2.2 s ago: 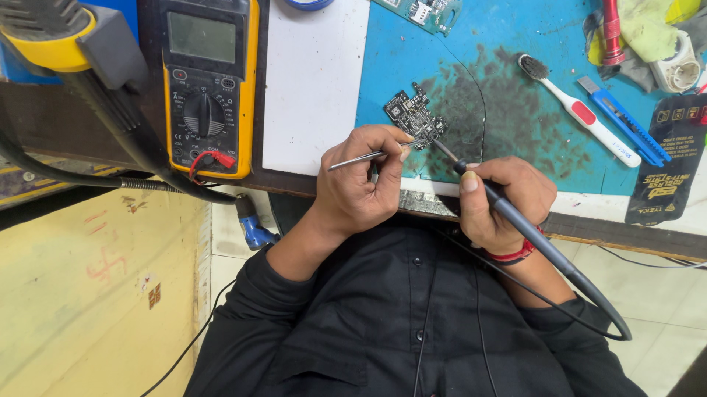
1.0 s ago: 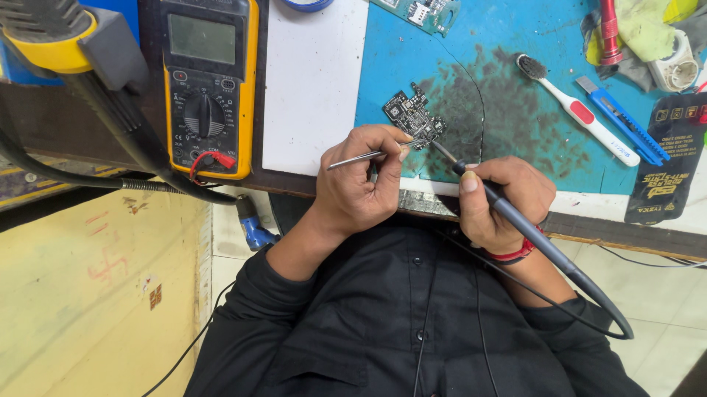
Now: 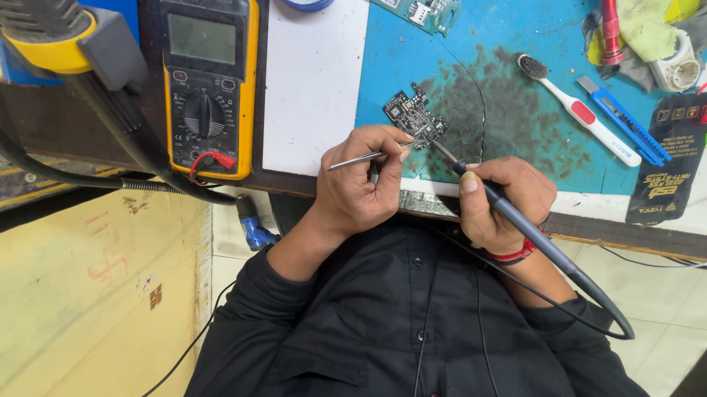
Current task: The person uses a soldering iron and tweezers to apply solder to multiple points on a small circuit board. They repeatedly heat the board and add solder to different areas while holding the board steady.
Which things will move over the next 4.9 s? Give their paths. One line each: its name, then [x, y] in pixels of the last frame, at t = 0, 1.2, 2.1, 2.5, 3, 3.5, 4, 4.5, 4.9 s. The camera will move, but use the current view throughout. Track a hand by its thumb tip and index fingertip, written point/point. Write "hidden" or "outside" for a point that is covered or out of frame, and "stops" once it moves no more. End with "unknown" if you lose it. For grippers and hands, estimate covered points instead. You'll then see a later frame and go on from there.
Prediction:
grey soldering iron: [520, 221] [520, 220] [506, 211] [515, 209] [517, 211] [520, 214] [521, 220] stops
right hand: [469, 169]/[477, 171] [473, 169]/[480, 169] [455, 172]/[485, 160] [461, 180]/[488, 159] [469, 179]/[491, 161] [480, 177]/[491, 164] [472, 174]/[477, 172] stops

